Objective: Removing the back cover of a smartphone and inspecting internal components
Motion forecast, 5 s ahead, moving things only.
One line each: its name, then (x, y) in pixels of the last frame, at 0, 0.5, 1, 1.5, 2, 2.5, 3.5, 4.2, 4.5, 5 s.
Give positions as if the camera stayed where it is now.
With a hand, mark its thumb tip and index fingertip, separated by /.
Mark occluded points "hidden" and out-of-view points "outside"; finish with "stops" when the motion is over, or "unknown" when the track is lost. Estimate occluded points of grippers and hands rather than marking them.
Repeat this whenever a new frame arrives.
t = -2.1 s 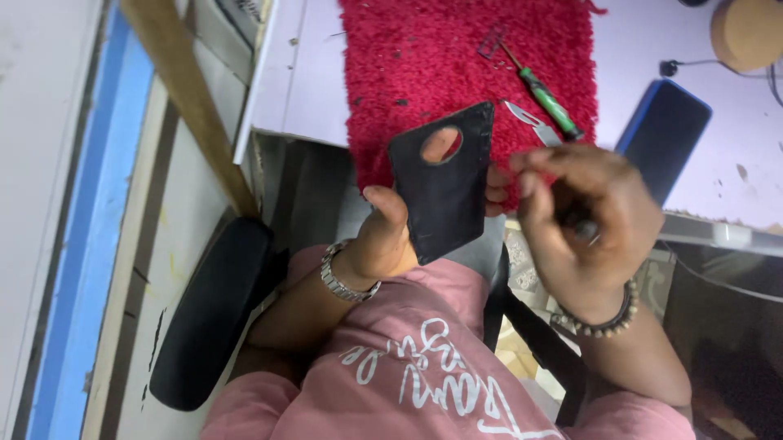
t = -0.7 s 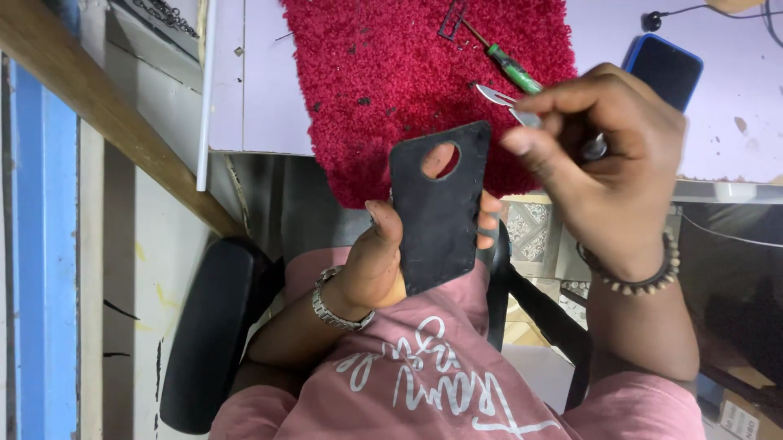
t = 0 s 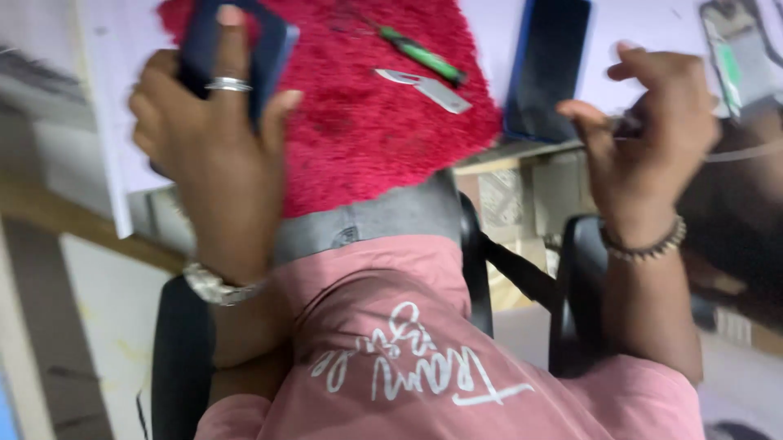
dark blue phone back cover: (226, 73) (231, 86) (243, 85) stops
opened smartphone with exposed battery: (741, 56) (730, 72) (608, 32) (192, 183) (190, 208) (210, 205) (266, 200) (416, 122) (399, 134) (391, 141)
small black screwdriver: (624, 125) (513, 181) (411, 234) (316, 282) (362, 367) (368, 343) (387, 205) (494, 173) (477, 178) (467, 186)
left hand: (296, 83)/(228, 12) (293, 109)/(240, 45) (303, 214)/(314, 153) (130, 207)/(192, 64) (206, 196)/(178, 100) (219, 193)/(207, 102) (187, 238)/(234, 136) (257, 167)/(250, 149) (231, 189)/(237, 158) (256, 200)/(246, 184)
right hand: (556, 104)/(617, 55) (702, 117)/(742, 72) (582, 78)/(656, 77) (305, 241)/(278, 218) (319, 345)/(328, 317) (322, 328)/(340, 295) (343, 232)/(340, 212) (446, 182)/(447, 161) (431, 196)/(432, 168) (423, 203)/(428, 177)

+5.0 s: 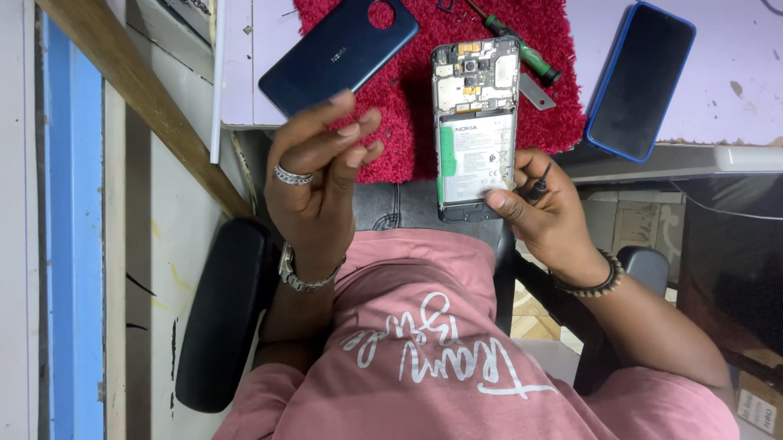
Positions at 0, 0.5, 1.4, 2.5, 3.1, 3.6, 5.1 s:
opened smartphone with exposed battery: (476, 130) (425, 178) (443, 182) (439, 180) (444, 175) (459, 163) (479, 151)
small black screwdriver: (538, 188) (496, 221) (495, 223) (490, 223) (494, 217) (504, 209) (509, 209)
left hand: (355, 152)/(353, 133) (407, 158)/(390, 105) (441, 196)/(415, 120) (330, 186)/(362, 209) (363, 180)/(342, 198) (375, 150)/(375, 148) (380, 171)/(369, 151)
right hand: (490, 197)/(498, 174) (458, 234)/(458, 207) (456, 220)/(450, 207) (454, 220)/(448, 207) (459, 212)/(454, 197) (467, 203)/(461, 188) (474, 198)/(480, 186)

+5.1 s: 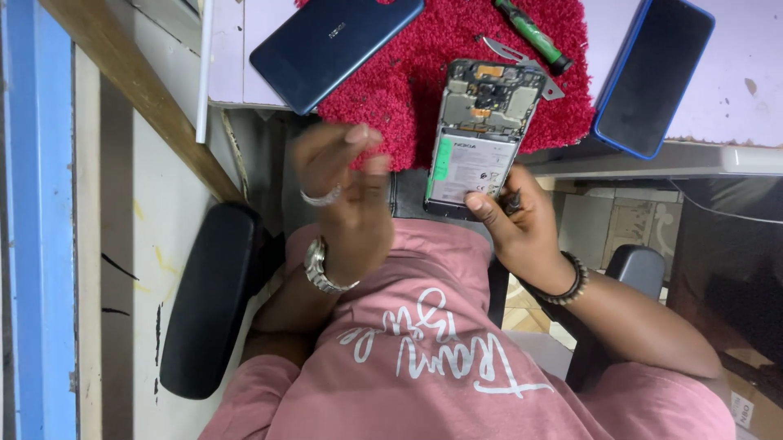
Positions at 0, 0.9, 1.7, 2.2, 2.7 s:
dark blue phone back cover: (336, 34) (336, 34) (337, 74) (417, 100) (441, 100)
opened smartphone with exposed battery: (482, 141) (574, 80) (587, 83) (599, 86) (599, 86)
small black screwdriver: (510, 203) (607, 158) hidden hidden hidden
left hand: (378, 157)/(366, 135) (264, 125)/(258, 112) (300, 126)/(388, 93) (361, 139)/(454, 115) (322, 147)/(479, 140)
right hand: (475, 190)/(482, 177) (548, 153)/(580, 116) unknown

